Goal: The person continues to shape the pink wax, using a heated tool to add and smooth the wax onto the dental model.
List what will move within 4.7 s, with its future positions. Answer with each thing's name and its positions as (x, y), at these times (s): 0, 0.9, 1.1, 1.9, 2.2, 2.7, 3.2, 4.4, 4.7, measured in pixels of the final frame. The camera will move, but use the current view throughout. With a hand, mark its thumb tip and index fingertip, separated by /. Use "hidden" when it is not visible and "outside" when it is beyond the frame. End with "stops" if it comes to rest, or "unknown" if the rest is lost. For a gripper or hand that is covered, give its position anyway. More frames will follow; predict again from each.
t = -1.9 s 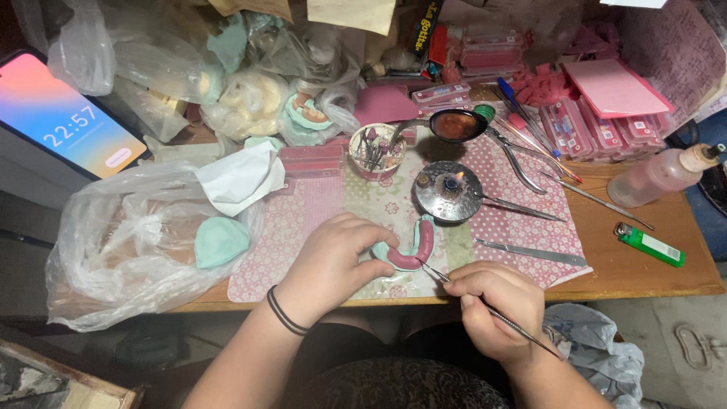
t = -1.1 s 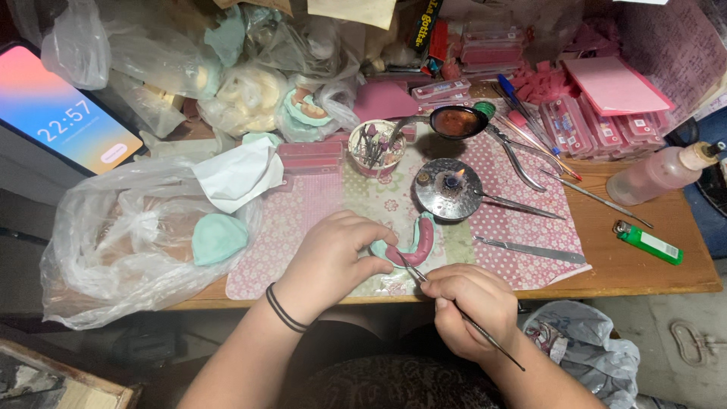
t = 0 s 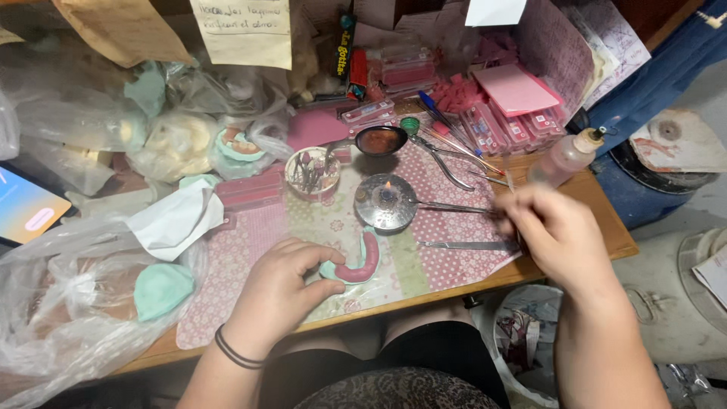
green dental model with pink wax rim: (359, 266) (156, 287) (85, 295) (97, 294) stops
thin metal wax carving tool: (515, 210) hidden hidden (476, 179) stops
plain green dental model: (164, 291) (164, 291) (164, 291) (164, 292) (279, 294) (371, 271) stops
pink wax sheet: (318, 124) (318, 124) (318, 124) (318, 124) (318, 124) (318, 124) (336, 124) (329, 125) (368, 207)
left hand: (344, 288)/(342, 265) (157, 324)/(143, 302) (97, 322)/(83, 310) (186, 298)/(148, 290) (294, 301)/(264, 272) (378, 267)/(364, 246) (328, 147)/(326, 127) (318, 115)/(311, 108) (393, 251)/(403, 238)
right hand: (512, 207)/(499, 207) (427, 239)/(427, 230) (424, 223)/(425, 221) (426, 233)/(426, 225) (404, 245)/(407, 246) (429, 243)/(445, 248) (456, 233)/(459, 246) (456, 235)/(461, 249) (452, 251)/(435, 262)

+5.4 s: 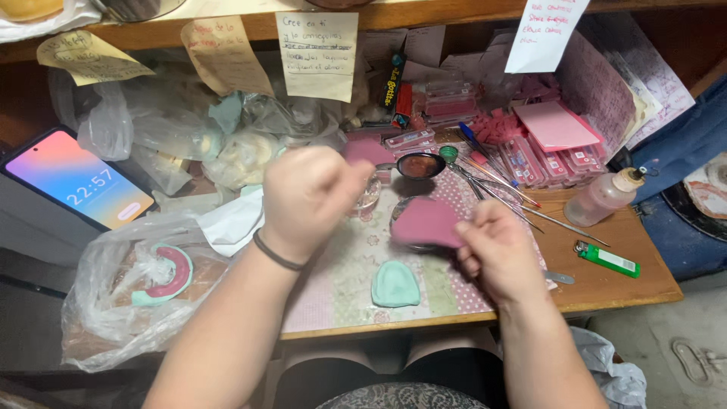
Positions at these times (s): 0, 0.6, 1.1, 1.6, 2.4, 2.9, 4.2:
pink wax sheet: (428, 223) (438, 211) (445, 207) (428, 225) (409, 220) (426, 235) (442, 217)
left hand: (371, 165)/(344, 192) (376, 181)/(360, 204) (381, 192)/(366, 214) (397, 223)/(388, 239) (387, 218)/(380, 232) (396, 214)/(396, 218) (380, 194)/(365, 196)
right hand: (457, 225)/(472, 221) (468, 216)/(483, 217) (474, 213)/(490, 213) (460, 228)/(479, 227) (470, 221)/(483, 226) (461, 236)/(468, 224) (470, 224)/(487, 224)

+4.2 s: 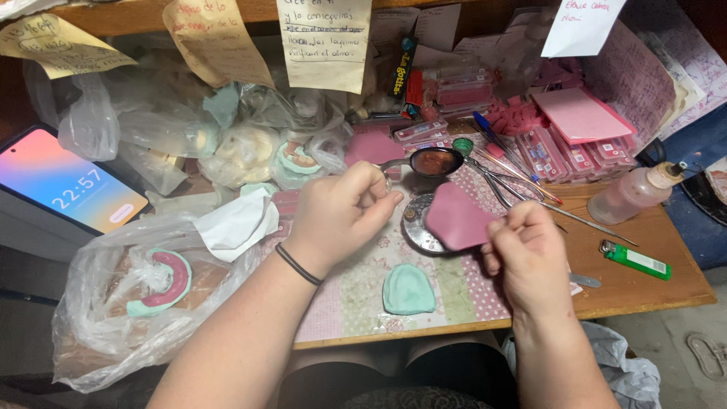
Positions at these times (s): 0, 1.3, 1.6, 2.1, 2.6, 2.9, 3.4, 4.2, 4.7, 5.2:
pink wax sheet: (459, 217) (425, 217) (437, 235) (443, 227) (471, 204) (430, 237) (417, 217) (470, 215) (444, 233) (431, 246)
left hand: (393, 195)/(376, 198) (399, 201)/(401, 208) (411, 233)/(408, 233) (402, 209)/(375, 212) (400, 206)/(377, 203) (412, 234)/(408, 253) (397, 215)/(398, 230) (402, 210)/(399, 200) (398, 204)/(391, 198) (405, 220)/(406, 233)
right hand: (489, 225)/(508, 226) (480, 233)/(491, 236) (478, 246)/(488, 239) (476, 237)/(496, 236) (504, 221)/(524, 224) (463, 247)/(487, 245) (483, 231)/(500, 233) (502, 223)/(522, 219) (473, 237)/(494, 234) (468, 241)/(488, 241)

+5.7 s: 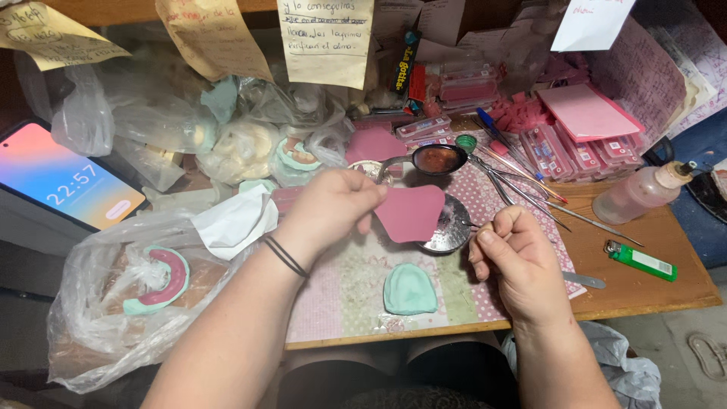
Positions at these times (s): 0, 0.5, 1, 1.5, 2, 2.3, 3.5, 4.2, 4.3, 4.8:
pink wax sheet: (409, 212) (448, 223) (471, 204) (444, 225) (428, 220) (431, 213) (456, 219) (423, 230) (417, 222) (446, 220)
left hand: (382, 191)/(384, 205) (415, 224)/(417, 223) (401, 203)/(383, 198) (412, 215)/(401, 232) (402, 212)/(406, 230) (404, 210)/(405, 223) (404, 206)/(385, 209) (396, 203)/(398, 219) (391, 197)/(394, 213) (410, 221)/(414, 219)
right hand: (483, 232)/(500, 233) (480, 241)/(495, 232) (499, 221)/(517, 225) (474, 239)/(496, 239) (484, 229)/(503, 232) (491, 228)/(497, 233) (491, 223)/(510, 224) (479, 232)/(497, 232) (479, 233)/(498, 232) (512, 230)/(494, 227)

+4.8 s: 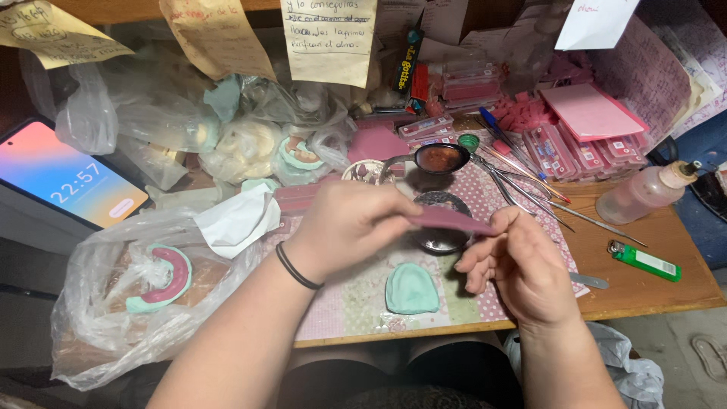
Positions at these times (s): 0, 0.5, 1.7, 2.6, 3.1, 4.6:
pink wax sheet: (449, 219) (453, 221) (421, 213) (445, 228) (436, 238) (458, 218)
left hand: (412, 220)/(417, 218) (406, 211)/(397, 207) (401, 224)/(398, 235) (406, 209)/(408, 196) (418, 222)/(414, 209) (415, 222)/(420, 221)
right hand: (515, 229)/(496, 226) (492, 233)/(511, 229) (489, 229)/(501, 229) (479, 233)/(500, 230) (473, 246)/(490, 232) (509, 229)/(509, 220)

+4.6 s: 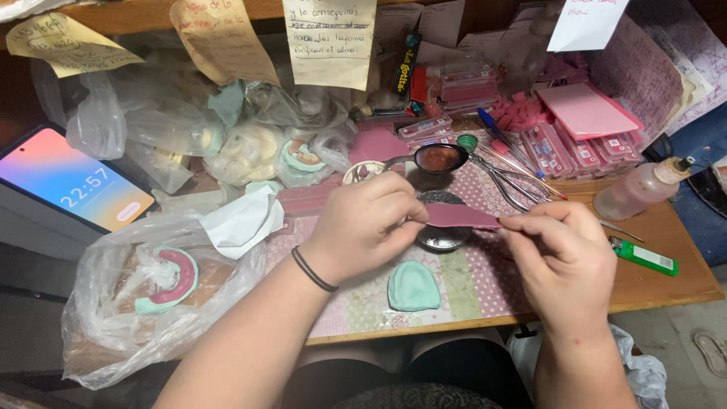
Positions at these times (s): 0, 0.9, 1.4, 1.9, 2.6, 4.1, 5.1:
pink wax sheet: (458, 216) (436, 226) (449, 214) (465, 212) (438, 208) (459, 209) (430, 225)
left hand: (416, 220)/(420, 219) (403, 208)/(405, 188) (417, 208)/(430, 200) (430, 219)/(421, 220) (406, 199)/(411, 200) (420, 211)/(410, 220) (396, 207)/(399, 188)
right hand: (508, 226)/(508, 217) (471, 214)/(493, 204) (473, 217)/(478, 208) (512, 218)/(511, 216) (467, 224)/(475, 213) (507, 219)/(505, 217) (466, 218)/(494, 209)

